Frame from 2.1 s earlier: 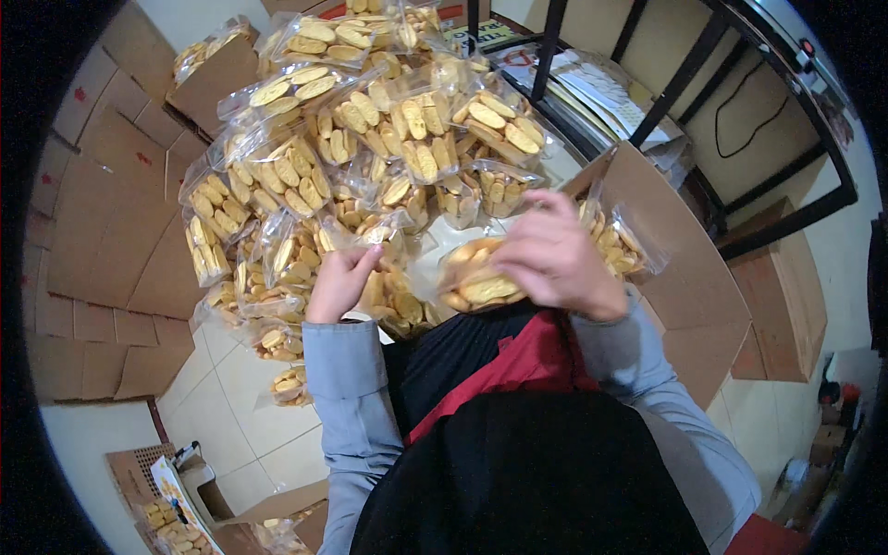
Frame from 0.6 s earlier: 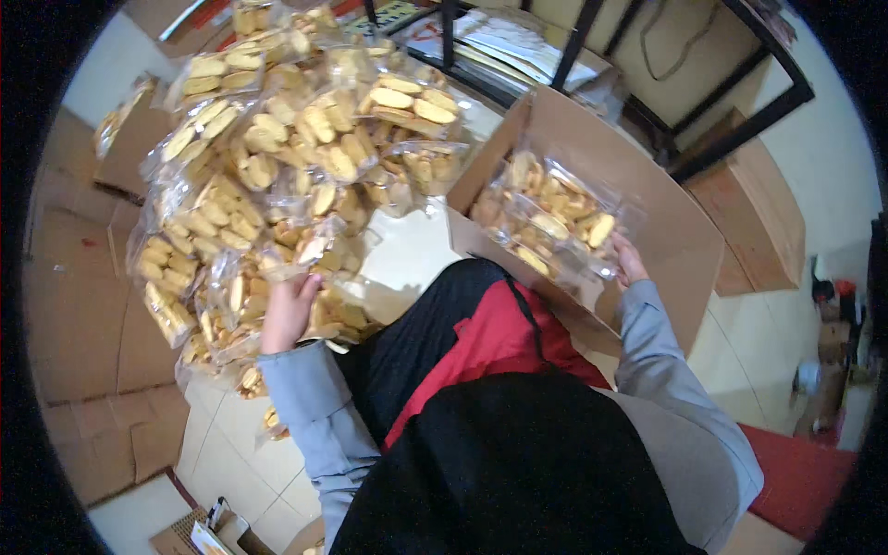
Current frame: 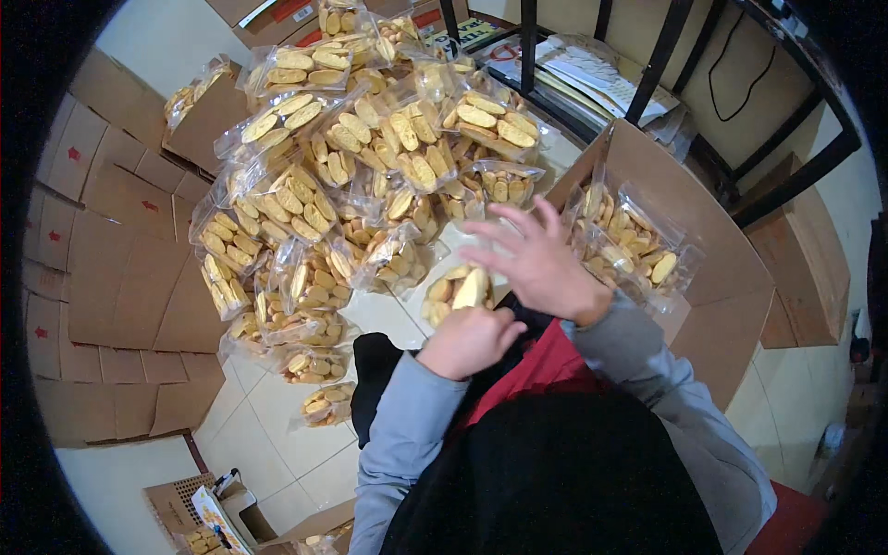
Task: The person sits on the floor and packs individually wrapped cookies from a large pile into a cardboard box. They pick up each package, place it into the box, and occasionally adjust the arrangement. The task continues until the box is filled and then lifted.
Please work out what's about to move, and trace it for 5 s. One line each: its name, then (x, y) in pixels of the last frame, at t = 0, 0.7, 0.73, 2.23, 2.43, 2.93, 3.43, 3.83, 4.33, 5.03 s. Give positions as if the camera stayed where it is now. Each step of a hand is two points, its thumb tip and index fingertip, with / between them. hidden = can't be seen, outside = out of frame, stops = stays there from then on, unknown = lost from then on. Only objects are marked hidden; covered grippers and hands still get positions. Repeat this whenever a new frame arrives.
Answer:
clear bag of cookies: (459, 293) (536, 279) (550, 276) (648, 307) (642, 300) (648, 300) (655, 310) stops
clear bag of cookies: (326, 405) (326, 405) (326, 405) (326, 405) (326, 405) (326, 405) (326, 401) (360, 335) (571, 321) (730, 303)
left hand: (522, 329)/(502, 330) (385, 259)/(400, 252) (379, 257)/(394, 249) (469, 300)/(460, 267) (458, 291)/(448, 261) (287, 376)/(278, 382) (305, 411)/(295, 406) (291, 362)/(296, 347) (438, 387)/(444, 380) (429, 355)/(424, 327)
right hand: (507, 263)/(475, 252) (550, 298)/(542, 288) (568, 288)/(559, 276) (673, 313)/(665, 323) (669, 308)/(664, 322) (665, 308)/(665, 320) (669, 312)/(676, 328) (630, 246)/(634, 234) (497, 363)/(501, 356) (778, 328)/(783, 313)

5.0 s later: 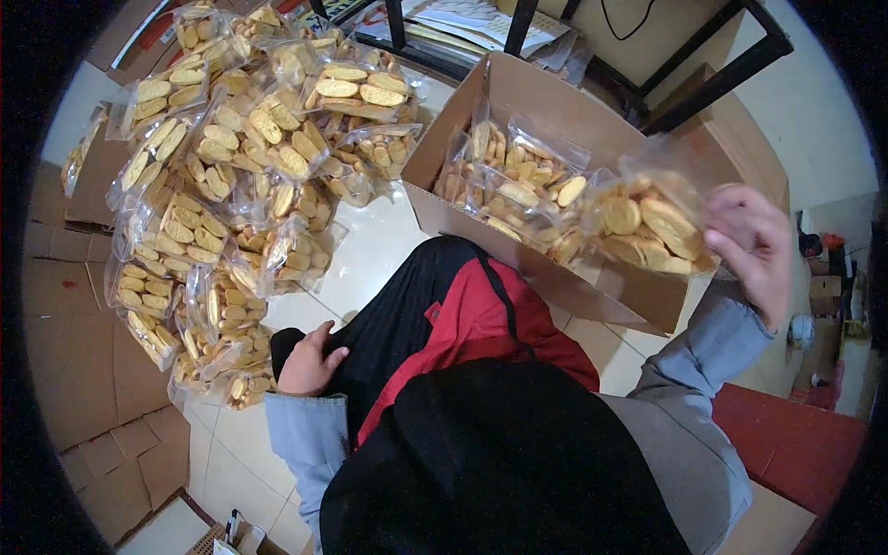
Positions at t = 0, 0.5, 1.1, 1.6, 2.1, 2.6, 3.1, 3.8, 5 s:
clear bag of cookies: (645, 222) (611, 278) (605, 278) (601, 278) (601, 278) (601, 278) (601, 278) hidden hidden
clear bag of cookies: (250, 387) (250, 387) (250, 387) (258, 378) (238, 364) (354, 316) (404, 281) (496, 249) (605, 252)
left hand: (341, 348)/(329, 321) (342, 345)/(326, 321) (238, 349)/(225, 345) (241, 387)/(235, 377) (195, 386)/(190, 384) (332, 358)/(299, 361) (382, 308)/(352, 256) (329, 300)/(314, 255) (433, 329)/(417, 297)
right hand: (712, 242)/(716, 224) (642, 277)/(635, 274) (630, 282)/(617, 273) (630, 260)/(632, 247) (528, 202)/(526, 183) (411, 336)/(389, 272) (447, 301)/(510, 213) (539, 287)/(559, 154) (597, 232)/(622, 199)

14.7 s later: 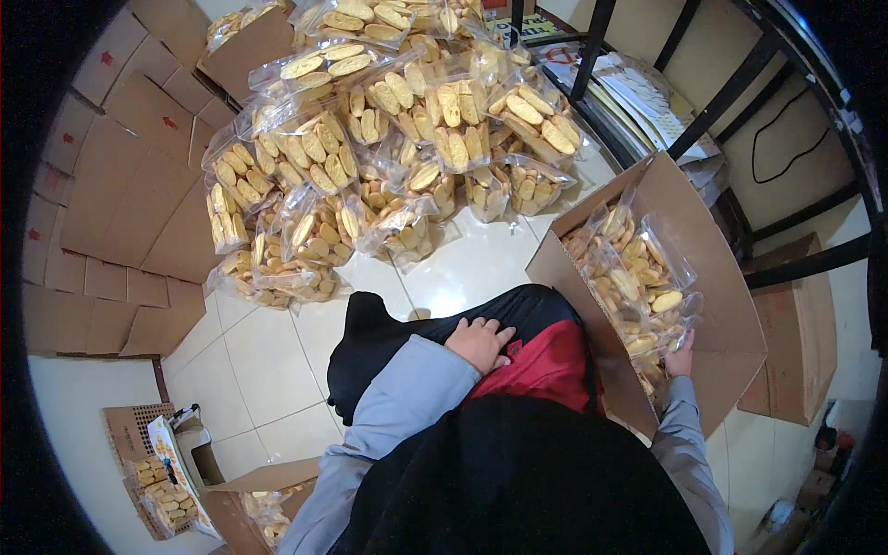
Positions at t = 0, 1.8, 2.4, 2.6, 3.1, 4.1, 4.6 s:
clear bag of cookies: (401, 230) (401, 230) (401, 230) (401, 230) (401, 230) (426, 237) (554, 252)
left hand: (508, 362)/(511, 330) (506, 364)/(511, 331) (506, 364)/(511, 331) (506, 363)/(511, 330) (502, 343)/(503, 310) (401, 241)/(405, 236) (480, 286)/(491, 272)
right hand: (662, 346)/(695, 328) (659, 345)/(694, 329) (659, 346)/(695, 329) (658, 346)/(694, 330) (662, 344)/(693, 327) (657, 350)/(692, 333) (675, 324)/(696, 293)

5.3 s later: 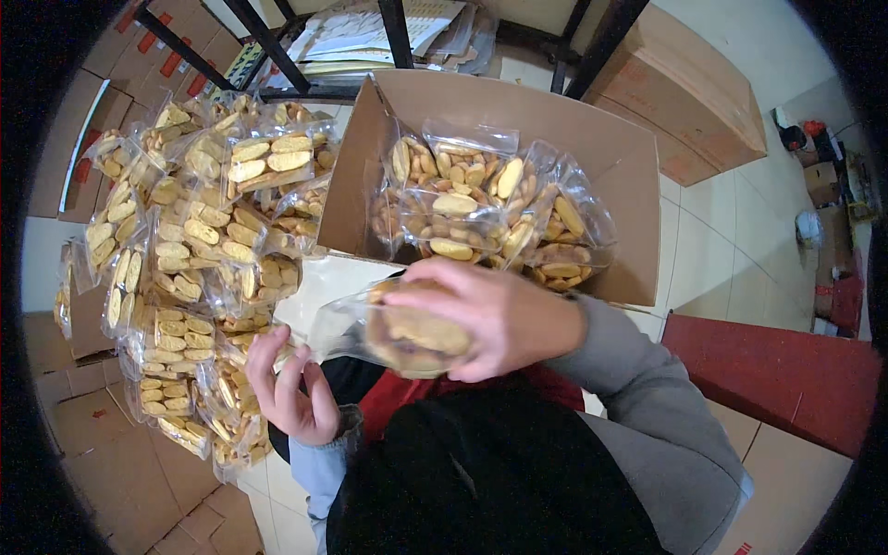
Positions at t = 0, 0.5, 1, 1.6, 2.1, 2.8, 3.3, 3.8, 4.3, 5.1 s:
open cardboard box: (488, 194) (488, 194) (488, 194) (488, 194) (488, 194) (478, 195) (487, 188) (488, 276) (200, 497) hidden
clear bag of cookies: (413, 330) (598, 164) (566, 175) (568, 179) (567, 176) (557, 217) stops
left hand: (312, 365)/(307, 348) (340, 328)/(331, 310) (357, 317)/(345, 297) (423, 290)/(405, 270) (417, 286)/(406, 270) (413, 281)/(408, 265) (345, 196)/(329, 191) (302, 356)/(303, 362) outside outside
right hand: (462, 367)/(404, 286) (623, 202)/(634, 130) (599, 169)/(586, 135) (586, 185)/(588, 153) (588, 184)/(588, 152) (565, 274)/(571, 268) (644, 232)/(657, 239) (698, 293)/(711, 301) (719, 285)/(751, 257) unknown

